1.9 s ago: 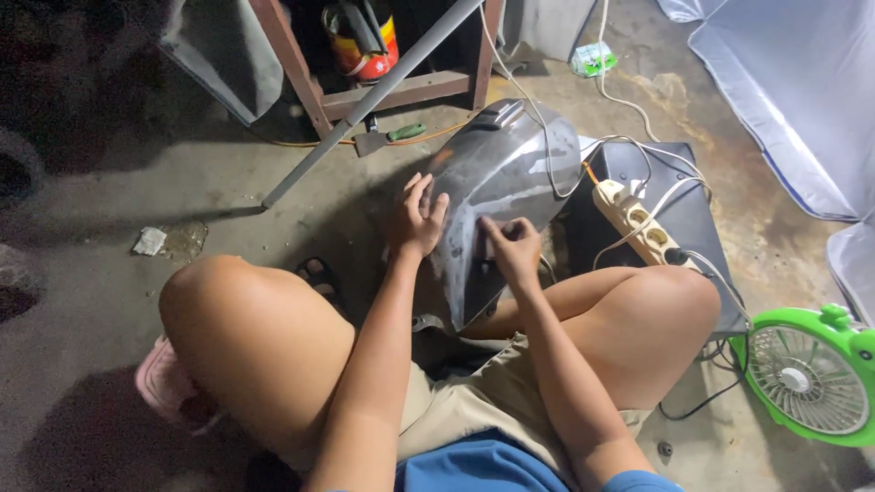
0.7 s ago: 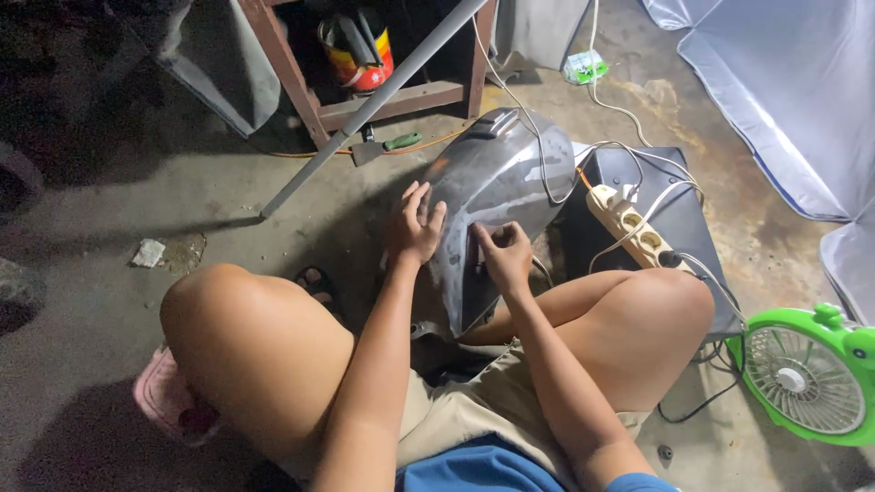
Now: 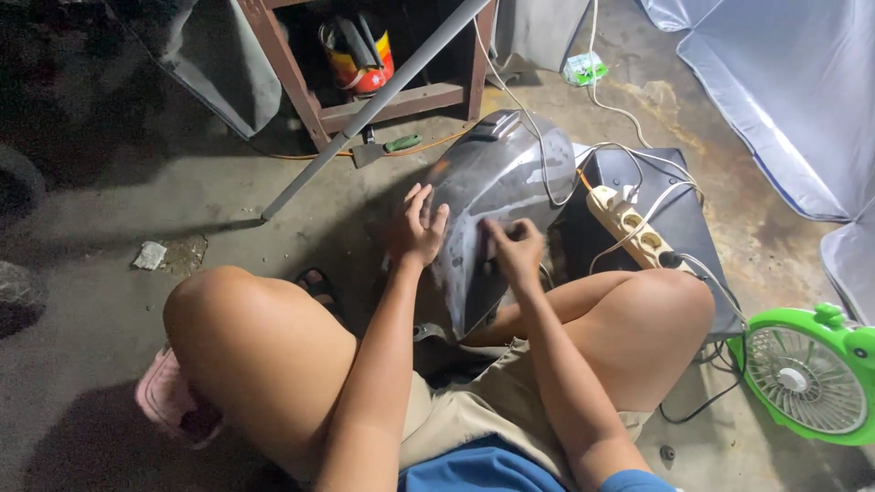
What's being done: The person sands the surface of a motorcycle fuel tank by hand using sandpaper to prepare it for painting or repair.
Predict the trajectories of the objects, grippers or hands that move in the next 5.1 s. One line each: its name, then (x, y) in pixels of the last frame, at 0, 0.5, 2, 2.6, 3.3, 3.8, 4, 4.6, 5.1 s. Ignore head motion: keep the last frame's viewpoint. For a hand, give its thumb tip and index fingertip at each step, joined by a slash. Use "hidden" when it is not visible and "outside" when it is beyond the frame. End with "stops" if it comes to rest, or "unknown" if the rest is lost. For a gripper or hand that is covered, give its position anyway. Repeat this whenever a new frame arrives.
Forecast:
gray motorcycle fuel tank: (488, 200) (488, 201) (488, 196) (488, 196) (489, 197) (489, 195) (488, 192) (482, 186) (481, 183)
brown sandpaper piece: (494, 236) (489, 245) (484, 239) (480, 238) (491, 224) (484, 230) (509, 216) (483, 247) (477, 232)
left hand: (447, 210)/(430, 190) (446, 210)/(430, 190) (444, 204)/(428, 185) (444, 206)/(428, 186) (445, 208)/(429, 187) (447, 205)/(430, 185) (446, 203)/(431, 183) (436, 195)/(422, 179) (429, 185)/(419, 171)
right hand: (488, 222)/(504, 231) (477, 228)/(495, 240) (470, 225)/(492, 233) (469, 224)/(493, 234) (481, 208)/(504, 220) (468, 221)/(491, 231) (514, 197)/(529, 213) (463, 239)/(489, 240) (436, 272)/(461, 239)

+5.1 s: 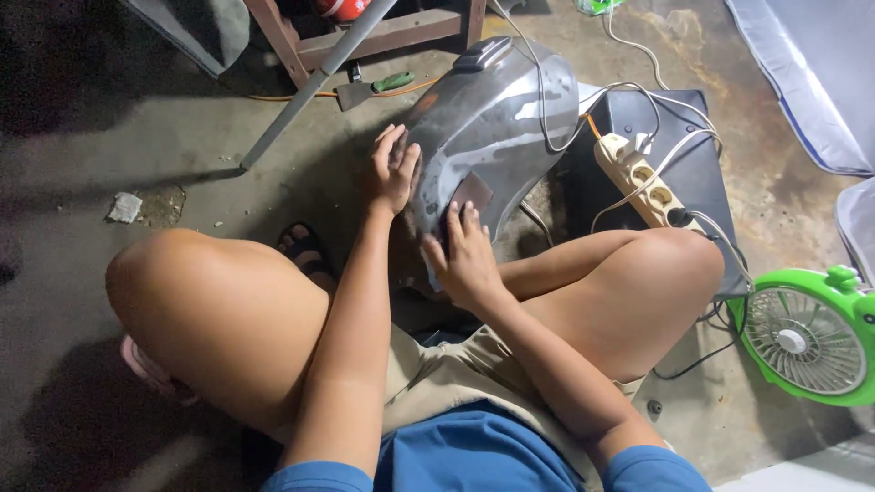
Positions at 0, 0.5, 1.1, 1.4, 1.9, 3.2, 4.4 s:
gray motorcycle fuel tank: (479, 141) (484, 138) (481, 142) (484, 142) (484, 150) (487, 154) (487, 160)
brown sandpaper piece: (470, 195) (496, 191) (484, 193) (471, 203) (476, 194) (508, 175) (503, 185)
left hand: (421, 143)/(410, 127) (419, 141)/(408, 125) (420, 144)/(409, 129) (424, 145)/(411, 129) (423, 151)/(411, 136) (427, 157)/(415, 141) (434, 162)/(421, 145)
right hand: (425, 239)/(454, 203) (444, 208)/(489, 180) (441, 214)/(479, 182) (416, 246)/(457, 205) (436, 222)/(468, 186) (464, 188)/(504, 167) (464, 193)/(504, 172)

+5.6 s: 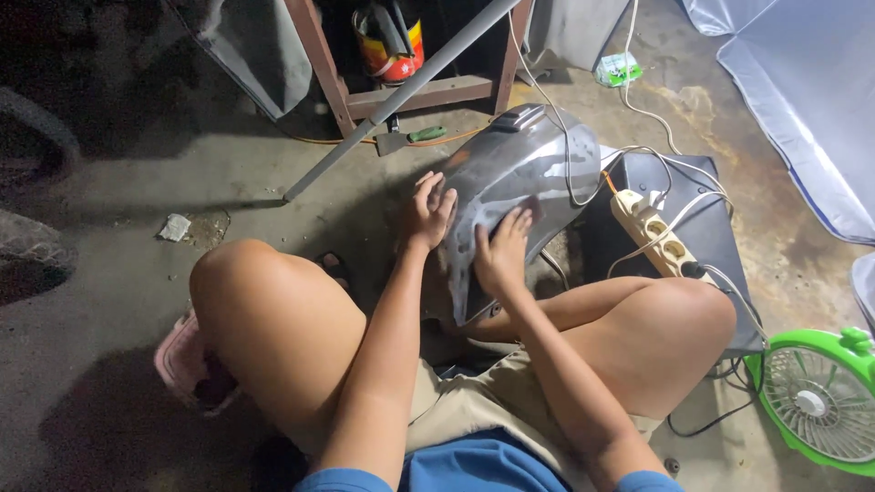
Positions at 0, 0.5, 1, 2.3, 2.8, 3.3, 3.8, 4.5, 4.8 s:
brown sandpaper piece: (524, 213) (516, 223) (495, 242) (498, 226) (522, 213) (513, 222) (494, 240) (504, 227) (521, 213)
right hand: (476, 226)/(518, 208) (469, 239)/(512, 218) (442, 277)/(484, 246) (451, 256)/(491, 225) (473, 228)/(519, 208) (466, 241)/(510, 219) (441, 275)/(483, 243) (457, 255)/(499, 228) (473, 228)/(518, 210)

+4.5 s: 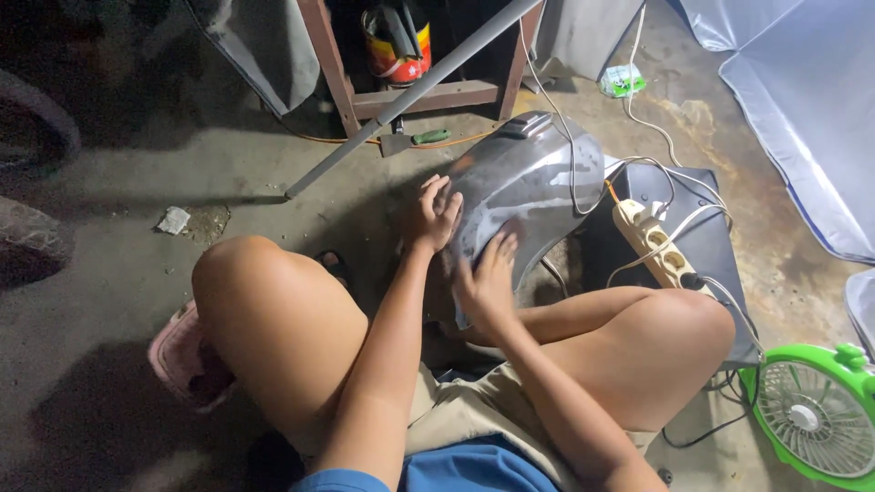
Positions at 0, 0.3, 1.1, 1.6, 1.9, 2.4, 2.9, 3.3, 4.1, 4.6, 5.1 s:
brown sandpaper piece: (507, 234) (524, 220) (521, 222) (503, 237) (513, 226) (504, 238) (513, 227) (519, 224) (525, 221) (520, 223) (500, 241)
right hand: (459, 260)/(501, 235) (476, 234)/(521, 217) (469, 241)/(513, 221) (453, 266)/(494, 238) (465, 245)/(508, 224) (454, 268)/(495, 241) (464, 250)/(507, 225) (470, 245)/(511, 223) (472, 238)/(518, 218) (469, 242)/(513, 221) (446, 275)/(488, 246)

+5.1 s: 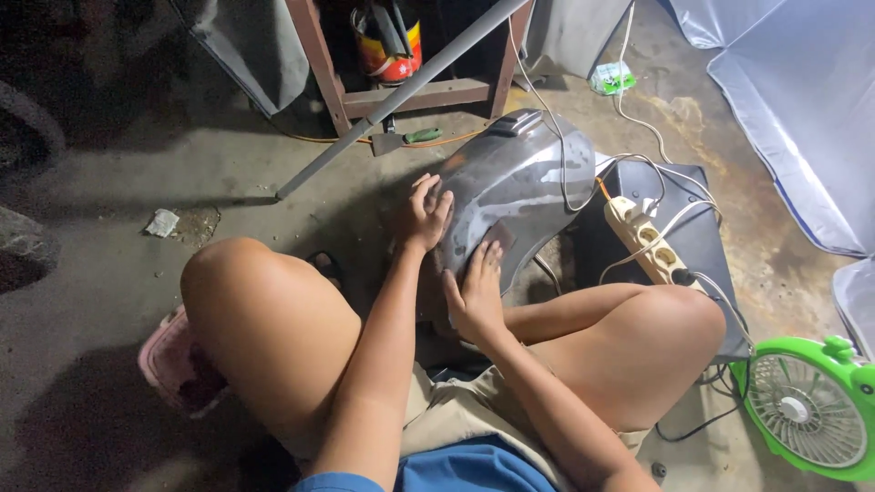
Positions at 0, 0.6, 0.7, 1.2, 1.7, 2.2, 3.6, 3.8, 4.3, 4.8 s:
brown sandpaper piece: (496, 239) (523, 210) (504, 221) (495, 226) (521, 210) (517, 215) (516, 201) (489, 223) (501, 214) (528, 209)
right hand: (442, 273)/(484, 244) (477, 227)/(514, 206) (460, 253)/(495, 225) (452, 260)/(488, 227) (478, 227)/(516, 206) (473, 234)/(511, 215) (467, 235)/(502, 202) (440, 272)/(473, 228) (455, 255)/(487, 215) (483, 225)/(525, 204)

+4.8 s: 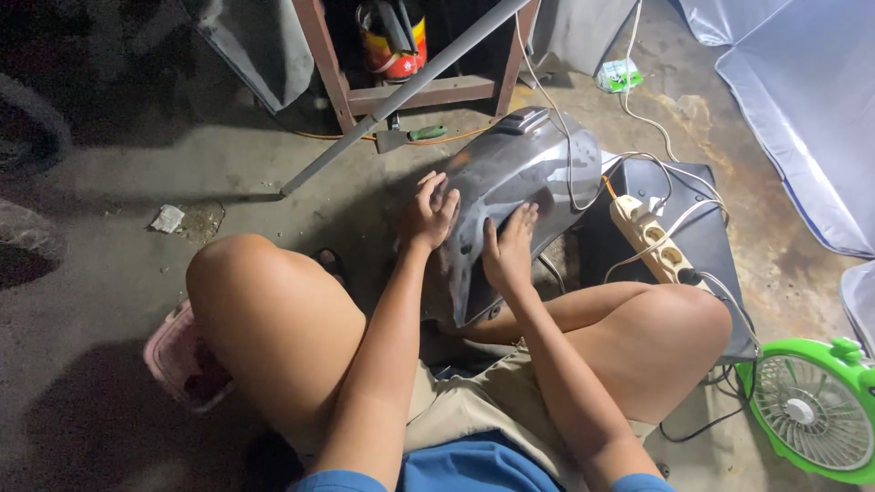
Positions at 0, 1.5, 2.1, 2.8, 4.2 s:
brown sandpaper piece: (529, 208) (504, 221) (523, 217) stops
right hand: (485, 224)/(526, 203) (457, 258)/(493, 223) (477, 235)/(517, 215) (469, 244)/(502, 214) (474, 235)/(514, 214)

